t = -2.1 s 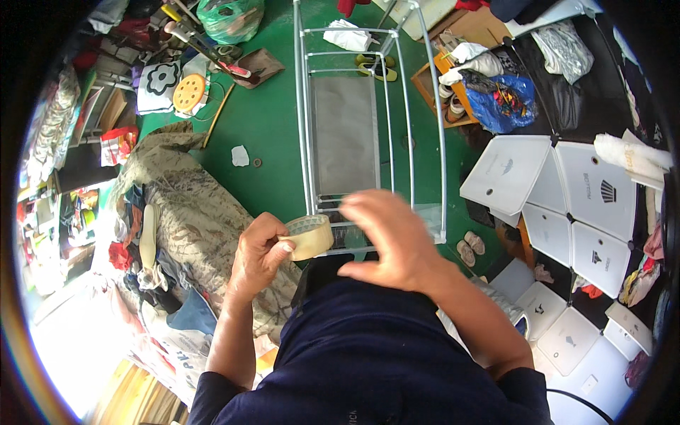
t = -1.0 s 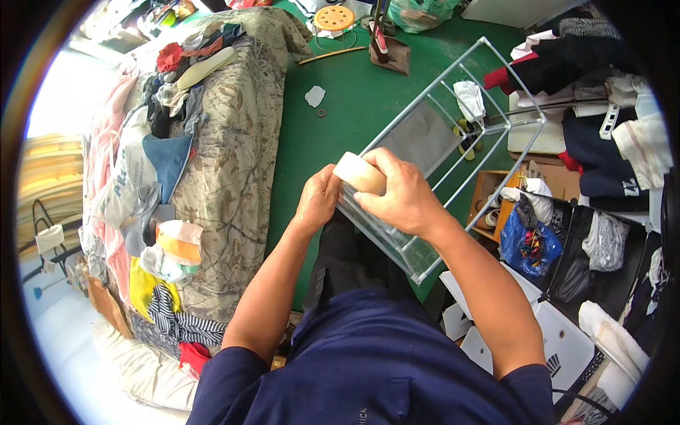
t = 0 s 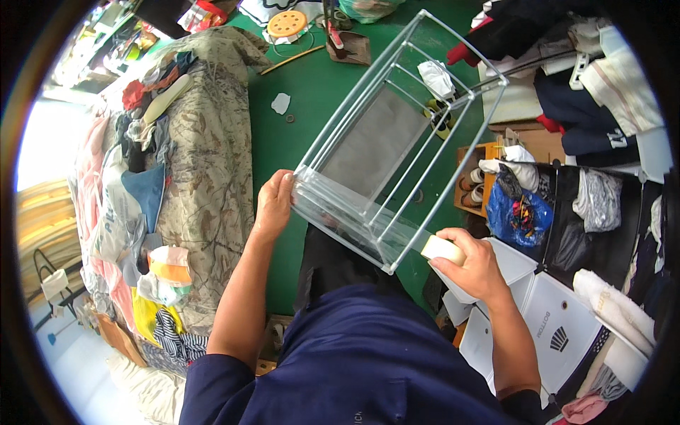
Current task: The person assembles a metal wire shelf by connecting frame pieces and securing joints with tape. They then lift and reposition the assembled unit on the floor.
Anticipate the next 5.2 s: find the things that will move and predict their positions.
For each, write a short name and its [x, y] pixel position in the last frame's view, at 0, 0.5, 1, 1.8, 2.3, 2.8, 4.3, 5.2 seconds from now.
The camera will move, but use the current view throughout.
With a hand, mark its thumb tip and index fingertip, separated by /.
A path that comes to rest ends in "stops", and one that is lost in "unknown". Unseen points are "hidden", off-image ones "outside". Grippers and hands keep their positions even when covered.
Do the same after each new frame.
roll of clear packing tape: [443, 251] [431, 246] [429, 243] [430, 244] [425, 241] [422, 240] [423, 241] [405, 221]
right hand: [434, 260]/[441, 237] [421, 252]/[429, 235] [420, 250]/[429, 233] [421, 249]/[430, 233] [421, 249]/[425, 235] [420, 249]/[420, 236] [420, 253]/[427, 241] [406, 235]/[406, 226]

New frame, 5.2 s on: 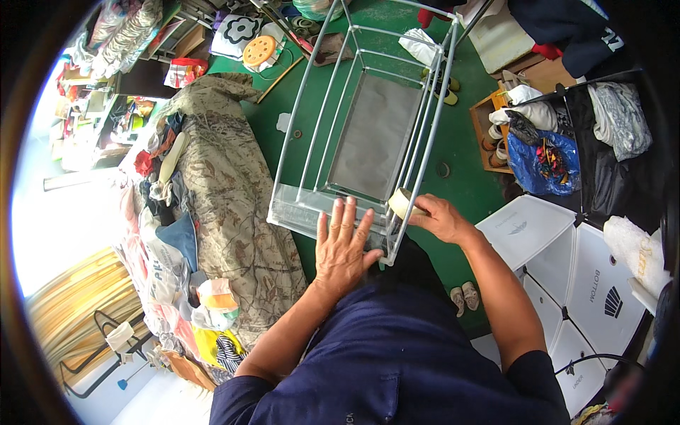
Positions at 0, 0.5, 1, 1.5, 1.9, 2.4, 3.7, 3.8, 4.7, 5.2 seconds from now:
roll of clear packing tape: [405, 205] [395, 203] [387, 203] [385, 203] [394, 210] [390, 211] [358, 200] [354, 197] [279, 169] [267, 168]
left hand: [378, 253]/[369, 210] [313, 224]/[288, 192] [308, 225]/[289, 193] [265, 167]/[273, 161] [348, 183]/[368, 179] [365, 208]/[385, 200] [334, 208]/[345, 193] [331, 205]/[342, 191] [280, 167]/[278, 161] [261, 159]/[276, 156]
right hand: [407, 220]/[409, 209] [402, 217]/[398, 206] [398, 220]/[398, 206] [397, 221]/[395, 208] [407, 229]/[397, 216] [401, 229]/[400, 211] [417, 213]/[407, 235] stops

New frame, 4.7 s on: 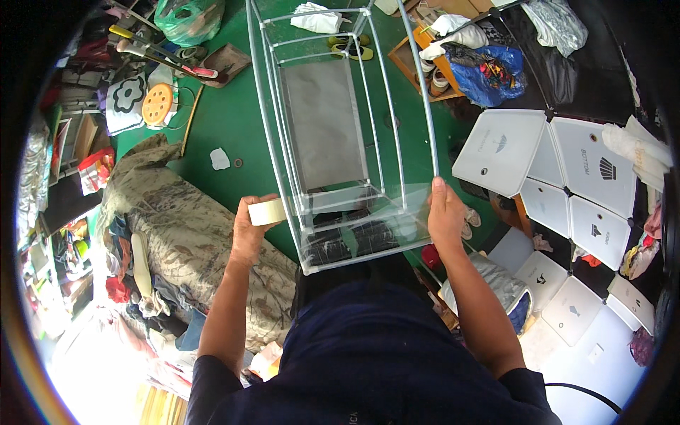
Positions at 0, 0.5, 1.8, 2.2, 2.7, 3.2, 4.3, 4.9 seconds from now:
roll of clear packing tape: [268, 211] [257, 218] [254, 231] [252, 233] [261, 235] [268, 242] [337, 221] [361, 222]
grey metal tube shelf frame: [342, 127] [337, 130] [338, 133] [339, 134] [340, 131] [340, 136] [300, 148] [332, 143]
left hand: [267, 210]/[261, 204] [247, 214]/[258, 200] [243, 230]/[253, 210] [242, 228]/[249, 212] [246, 230]/[246, 213] [257, 233]/[250, 217] [311, 240]/[302, 219] [296, 232]/[297, 219]
right hand: [437, 178]/[432, 201] [436, 179]/[431, 201] [437, 178]/[431, 202] [437, 178]/[431, 202] [437, 178]/[432, 192] [292, 268]/[273, 229] [368, 238]/[345, 211] [385, 231]/[350, 210]

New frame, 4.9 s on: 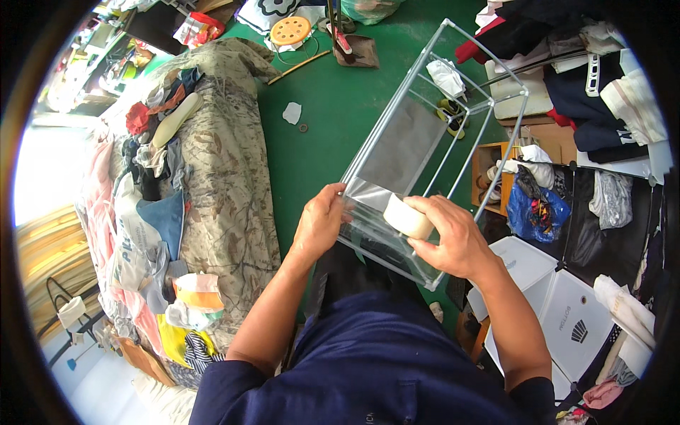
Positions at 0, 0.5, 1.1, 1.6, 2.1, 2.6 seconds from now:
roll of clear packing tape: [408, 217] [424, 231] [491, 260] [481, 248] [479, 246] [470, 241]
grey metal tube shelf frame: [430, 154] [436, 166] [447, 174] [451, 179] [454, 177] [457, 177]
left hand: [340, 196]/[345, 189] [347, 181]/[345, 196] [346, 180]/[344, 195] [343, 179]/[341, 196] [344, 178]/[343, 195] [351, 190]/[338, 159]
right hand: [416, 238]/[411, 201] [421, 250]/[420, 213] [486, 272]/[493, 249] [475, 258]/[482, 239] [473, 255]/[480, 237] [467, 254]/[473, 235]

